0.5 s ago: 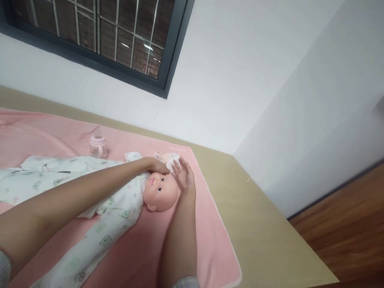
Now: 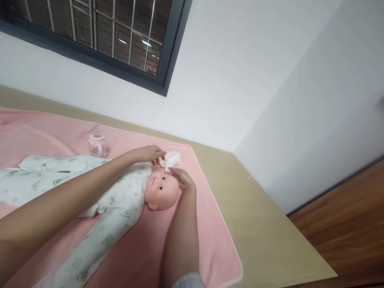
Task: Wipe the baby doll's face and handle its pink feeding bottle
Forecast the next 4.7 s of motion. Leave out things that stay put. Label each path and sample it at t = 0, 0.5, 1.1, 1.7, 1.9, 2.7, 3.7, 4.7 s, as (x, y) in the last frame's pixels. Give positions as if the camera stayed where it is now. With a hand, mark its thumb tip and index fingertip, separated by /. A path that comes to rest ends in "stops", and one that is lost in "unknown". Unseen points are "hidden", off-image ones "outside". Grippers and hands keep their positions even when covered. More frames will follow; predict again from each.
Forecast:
white wipe: (173, 160) (166, 158) (154, 167) (151, 177) (151, 176) (153, 172) stops
left hand: (168, 155)/(163, 163) (165, 162)/(161, 148) (157, 171)/(152, 171) (148, 181)/(146, 180) (148, 179)/(145, 178) (149, 174)/(147, 175) (154, 173)/(153, 174) (154, 172)/(154, 173)
right hand: (170, 168)/(169, 169) (179, 165)/(172, 162) (184, 162)/(175, 160) (176, 163)/(170, 159) (175, 163)/(169, 159) stops

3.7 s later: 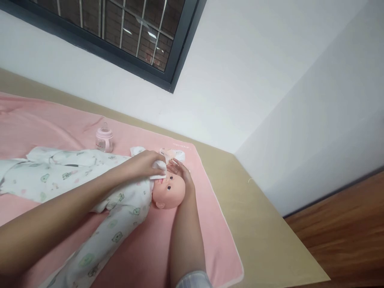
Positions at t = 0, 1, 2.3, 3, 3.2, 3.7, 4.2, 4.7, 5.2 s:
white wipe: (160, 170) (161, 169) (158, 170) (160, 168) (161, 172) (162, 172) (158, 164) (153, 156) (171, 153)
left hand: (163, 172)/(161, 173) (163, 171)/(162, 172) (157, 173)/(158, 175) (161, 169)/(163, 171) (162, 174)/(164, 175) (162, 174)/(164, 175) (163, 163)/(163, 163) (162, 156)/(161, 153) (151, 145)/(149, 143)
right hand: (178, 163)/(174, 160) (178, 162)/(174, 160) (177, 163)/(174, 160) (177, 162)/(173, 160) (177, 163)/(174, 160) (177, 163)/(173, 160) (180, 160)/(176, 158) (167, 162)/(159, 162) (190, 153)/(185, 156)

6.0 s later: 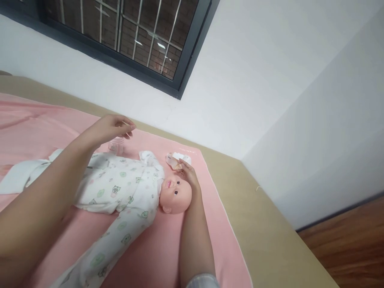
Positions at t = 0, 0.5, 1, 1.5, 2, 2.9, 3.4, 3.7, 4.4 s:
pink feeding bottle: (116, 146) (116, 146) (116, 142) (117, 140) (117, 139) (161, 155) (163, 151) (174, 149) (199, 171)
clear bottle cap: hidden hidden (193, 177) (192, 176) (194, 173) (180, 145) (175, 145) (186, 145) (206, 165)
left hand: (138, 129)/(134, 130) (131, 127)/(128, 127) (117, 138)/(116, 129) unknown
right hand: (180, 165)/(179, 160) (183, 166)/(181, 162) (212, 170)/(210, 166) (191, 173)/(195, 168) (189, 177)/(195, 169) (169, 150)/(179, 133) (156, 157)/(181, 129) (170, 153)/(196, 131) (198, 167)/(215, 159)

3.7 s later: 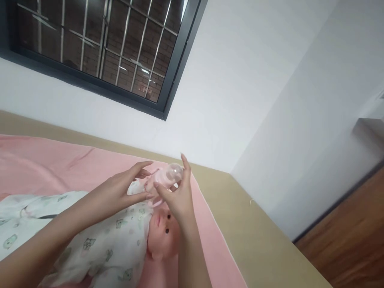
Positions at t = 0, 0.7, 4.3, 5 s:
pink feeding bottle: (161, 182) (190, 195) stops
clear bottle cap: (174, 174) (197, 186) stops
left hand: (151, 195)/(152, 165) (110, 188)/(118, 174) outside (179, 267)/(184, 259)
right hand: (156, 185)/(183, 156) (189, 191)/(205, 179) (196, 205)/(200, 202) (204, 193)/(209, 186)

